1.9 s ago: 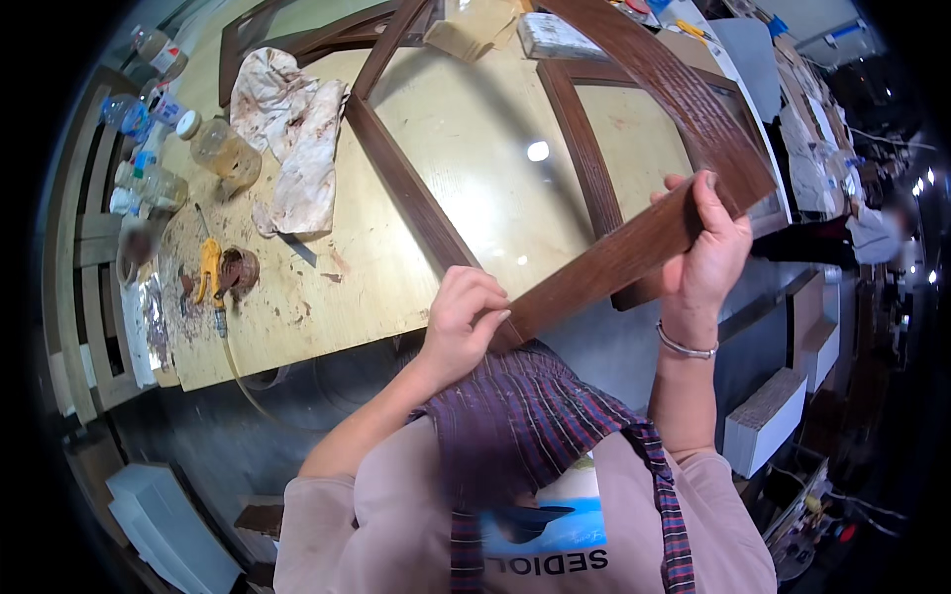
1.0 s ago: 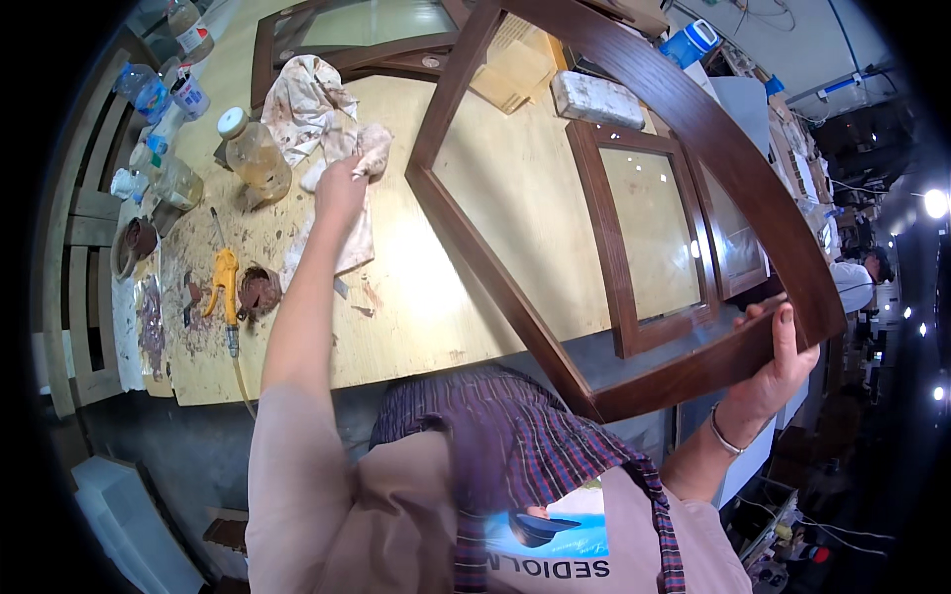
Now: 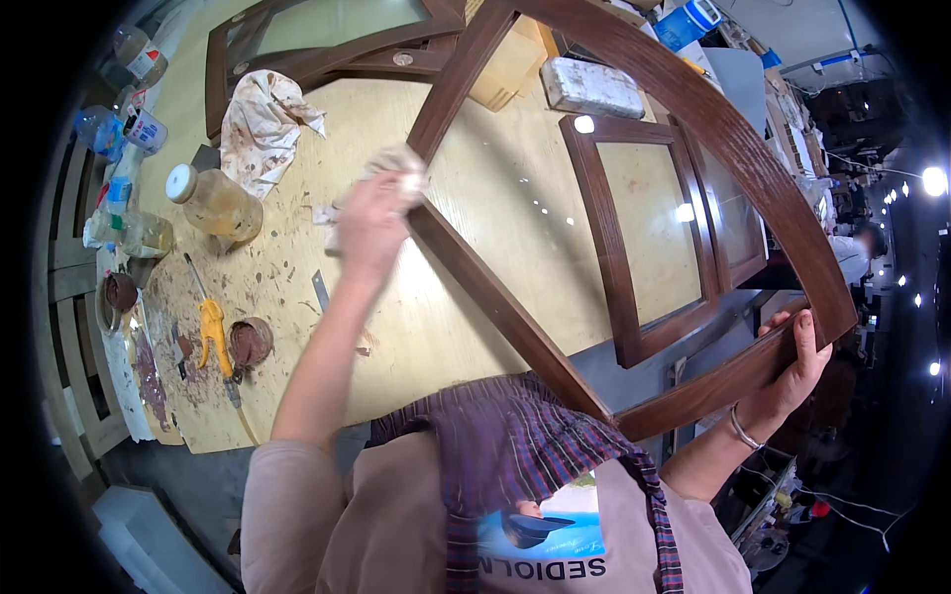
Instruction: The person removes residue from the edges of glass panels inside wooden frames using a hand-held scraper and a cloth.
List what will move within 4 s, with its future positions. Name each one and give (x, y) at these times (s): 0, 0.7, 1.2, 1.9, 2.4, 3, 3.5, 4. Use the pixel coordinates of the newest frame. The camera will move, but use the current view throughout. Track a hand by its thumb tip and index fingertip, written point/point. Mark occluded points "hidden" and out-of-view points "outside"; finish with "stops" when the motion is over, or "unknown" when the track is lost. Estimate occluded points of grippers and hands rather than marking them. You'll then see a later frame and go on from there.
dark wooden frame with glass panel: (624, 223) (602, 210) (602, 207) (609, 227) (614, 220) (638, 240) stops
stained white cloth: (389, 181) (352, 172) (324, 160) stops
flat metal scraper blade: (321, 291) (321, 291) (344, 296) (383, 382) (383, 325) (389, 226) (406, 194) (417, 197)
left hand: (399, 198)/(408, 189) (337, 219)/(319, 195) (339, 312)/(335, 291) (377, 391)/(386, 373) (342, 377)/(348, 373) (378, 244)/(379, 233) (365, 215)/(376, 203) (372, 215)/(383, 206)
right hand: (806, 310)/(806, 297) (801, 301)/(805, 285) (821, 320)/(828, 298) (820, 332)/(824, 304) (818, 331)/(824, 305) (823, 352)/(827, 323) (832, 368)/(828, 332) (839, 364)/(829, 324)

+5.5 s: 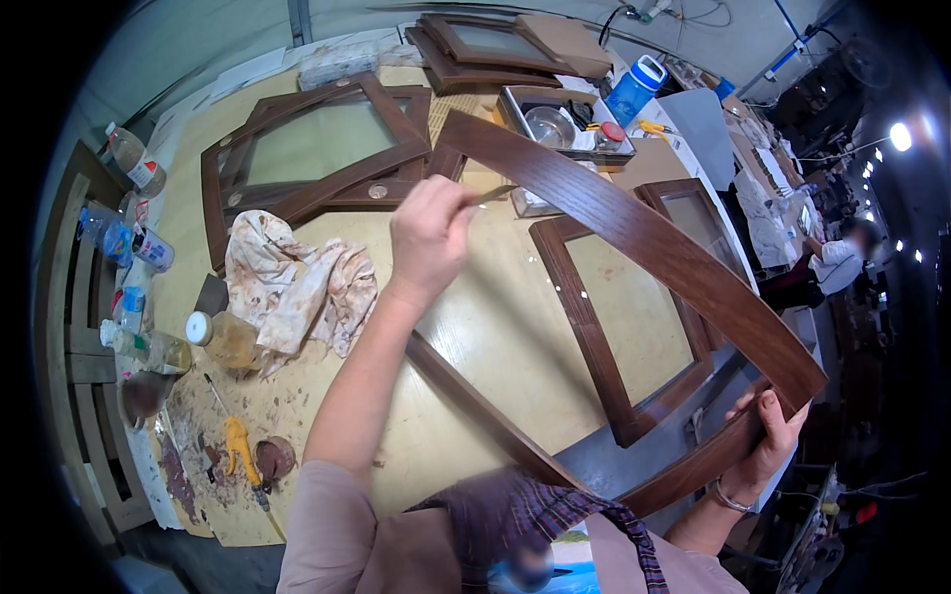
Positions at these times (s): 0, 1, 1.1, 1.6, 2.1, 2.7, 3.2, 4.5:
dark wooden frame with glass panel: (587, 327) (592, 325) (592, 325) (590, 326) (580, 323) (559, 310) (568, 312) (587, 350)
flat metal scraper blade: (492, 195) (488, 163) (478, 158) (487, 161) (488, 200) (339, 398) stops
left hand: (465, 207)/(468, 197) (475, 176)/(479, 165) (471, 177)/(473, 166) (474, 177)/(477, 167) (475, 218)/(480, 205) (211, 441)/(207, 436) (203, 450)/(191, 451) (490, 122)/(469, 113)
right hand: (768, 391)/(782, 364) (764, 389)/(772, 370) (763, 390)/(772, 370) (763, 387)/(771, 372) (764, 384)/(776, 365) (781, 381)/(781, 359) (752, 396)/(768, 372) (720, 431)/(737, 408)

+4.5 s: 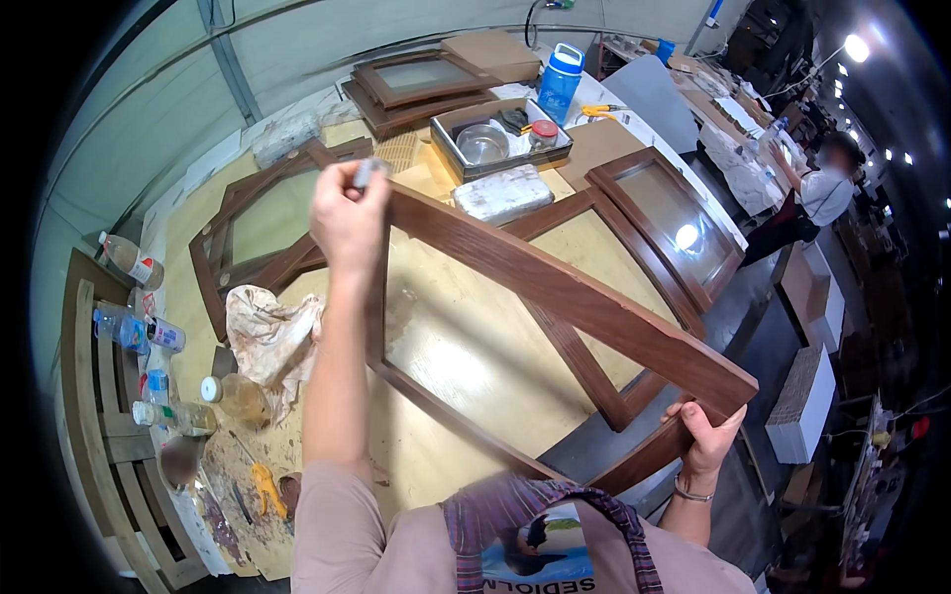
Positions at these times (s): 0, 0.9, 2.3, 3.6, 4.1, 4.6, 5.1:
dark wooden frame with glass panel: (528, 349) (502, 314) (514, 365) (532, 381) (536, 383) (525, 375) (519, 372)
stained white cloth: (297, 342) (297, 342) (572, 303) (559, 295) (431, 203) (311, 267) (351, 310)
small sandpaper piece: (363, 174) (243, 478) hidden hidden hidden hidden hidden
left hand: (382, 174)/(366, 172) (236, 482)/(240, 480) (711, 388)/(740, 359) (709, 303)/(715, 268) (452, 161)/(451, 141) (302, 221)/(295, 209) (284, 280)/(293, 291)
right hand: (686, 403)/(706, 374) (721, 354)/(726, 331) (681, 403)/(697, 364) (680, 405)/(681, 394) (674, 428)/(685, 397) (673, 420)/(679, 399) (668, 426)/(687, 395)

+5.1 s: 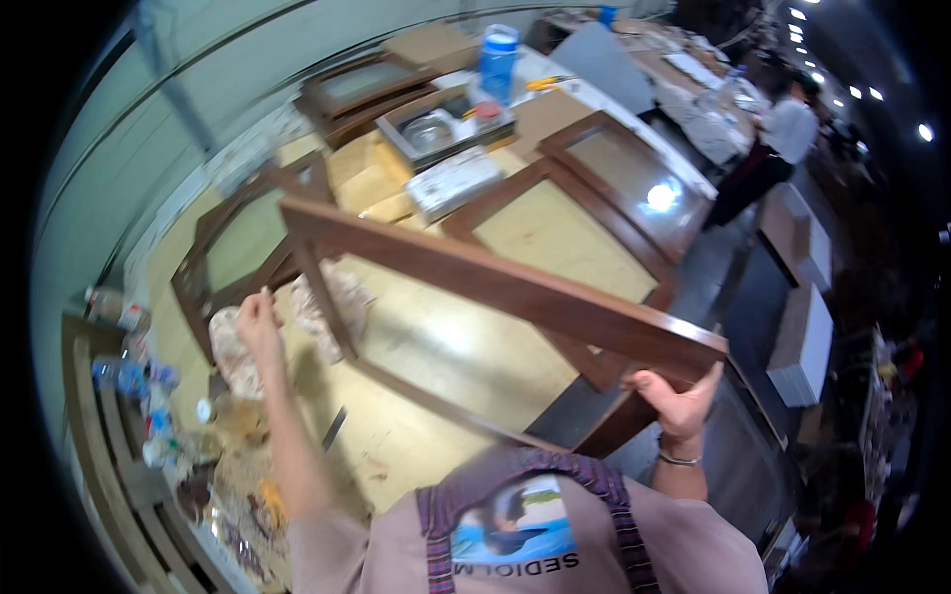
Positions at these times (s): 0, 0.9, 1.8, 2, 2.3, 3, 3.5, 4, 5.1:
dark wooden frame with glass panel: (483, 339) (485, 345) (511, 378) (508, 378) (510, 383) (476, 368) (464, 356) (444, 351) (413, 402)
stained white cloth: (330, 309) (287, 286) (471, 322) (464, 315) (483, 314) (442, 319) (244, 263) (266, 277) (229, 387)
left hand: (264, 289)/(273, 298) (298, 304)/(285, 312) (547, 358)/(555, 325) (526, 339)/(536, 303) (482, 321)/(478, 298) (581, 353)/(584, 325) (239, 213)/(240, 210) (248, 239)/(258, 231) (246, 333)/(259, 326)
right hand: (640, 374)/(656, 341) (635, 391)/(645, 363) (629, 417)/(640, 389) (618, 424)/(633, 383) (621, 431)/(642, 384) (633, 419)/(655, 374) (641, 419)/(649, 406) (654, 427)/(663, 417) (652, 469)/(664, 449)

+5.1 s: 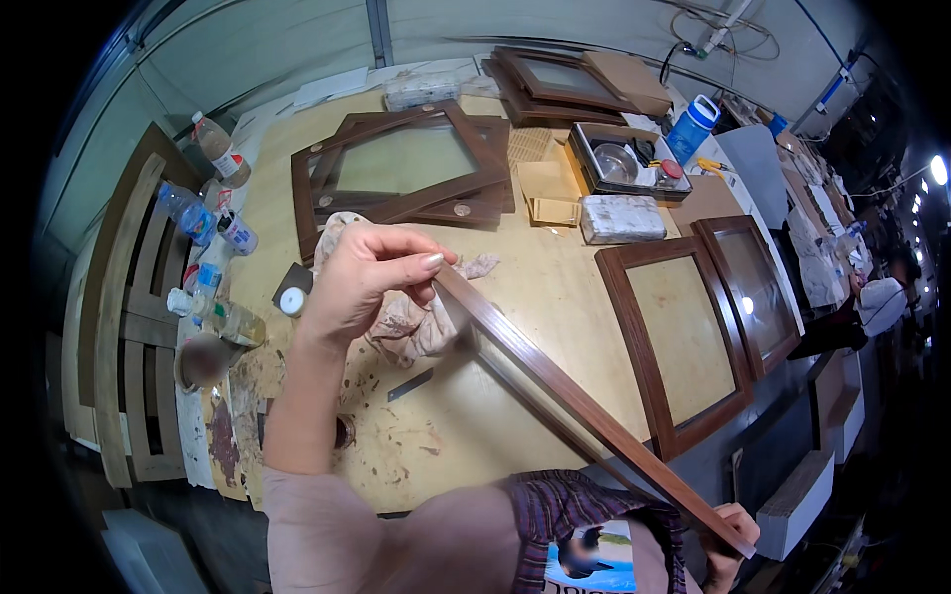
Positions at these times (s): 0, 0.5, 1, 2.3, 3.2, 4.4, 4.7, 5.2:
dark wooden frame with glass panel: (572, 408) (557, 415) (555, 422) (553, 420) (554, 409) (558, 405) (571, 389) (639, 358)
left hand: (433, 259)/(447, 259) (396, 290)/(419, 284) (386, 300)/(415, 291) (388, 297)/(411, 288) (399, 284)/(413, 279) (417, 260)/(414, 271) (415, 231)/(411, 247) (437, 326)/(447, 323)
right hand: (700, 539)/(714, 526) (712, 523)/(719, 517) (707, 525)/(720, 516) (710, 519)/(722, 511) (713, 512)/(730, 502) (722, 505)/(735, 495) (727, 501)/(740, 482) (749, 395)/(739, 395)

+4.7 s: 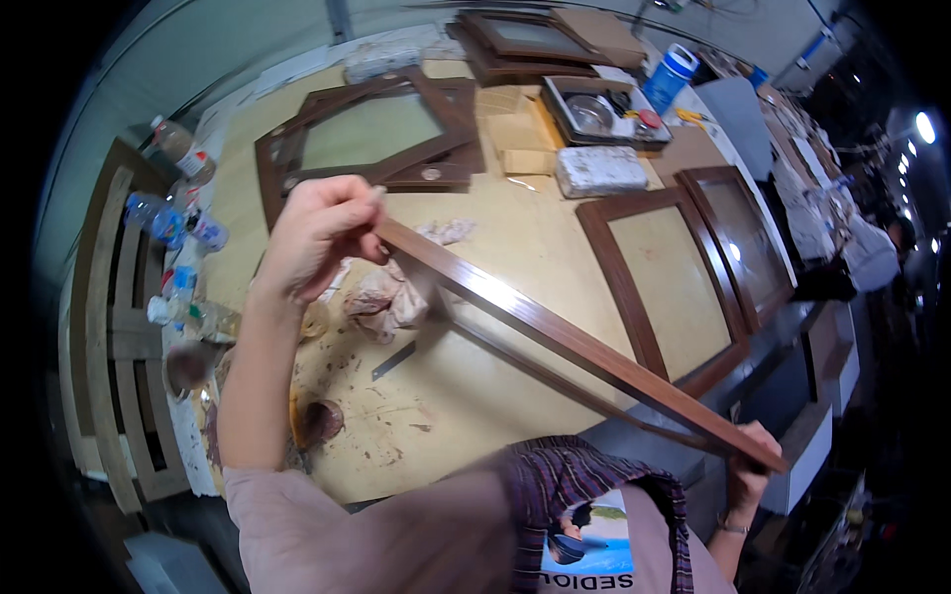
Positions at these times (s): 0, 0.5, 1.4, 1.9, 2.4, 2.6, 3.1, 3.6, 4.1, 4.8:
dark wooden frame with glass panel: (557, 353) (629, 314) (613, 332) (597, 338) (598, 347) (609, 346) (612, 350) (613, 355) (621, 387) (616, 401)
narrow putty-covered spatula: hidden hidden hidden hidden hidden hidden hidden (313, 423) (283, 419) (572, 511)
left hand: (371, 198)/(369, 216) (412, 298)/(422, 294) (516, 410)/(517, 417) (520, 435)/(528, 431) (395, 369)/(394, 360) (362, 379)/(360, 375) (264, 425)/(261, 420) (308, 429)/(305, 424) (282, 438)/(279, 428) (550, 517)/(554, 509)
right hand: (733, 461)/(744, 441) (750, 349)/(738, 349) (729, 322)/(721, 327) (724, 348)/(715, 354) (739, 371)/(731, 377) (745, 390)/(737, 394) (754, 395)/(741, 402) (749, 386)/(739, 387) (741, 389)/(727, 388) (727, 403)/(720, 401)

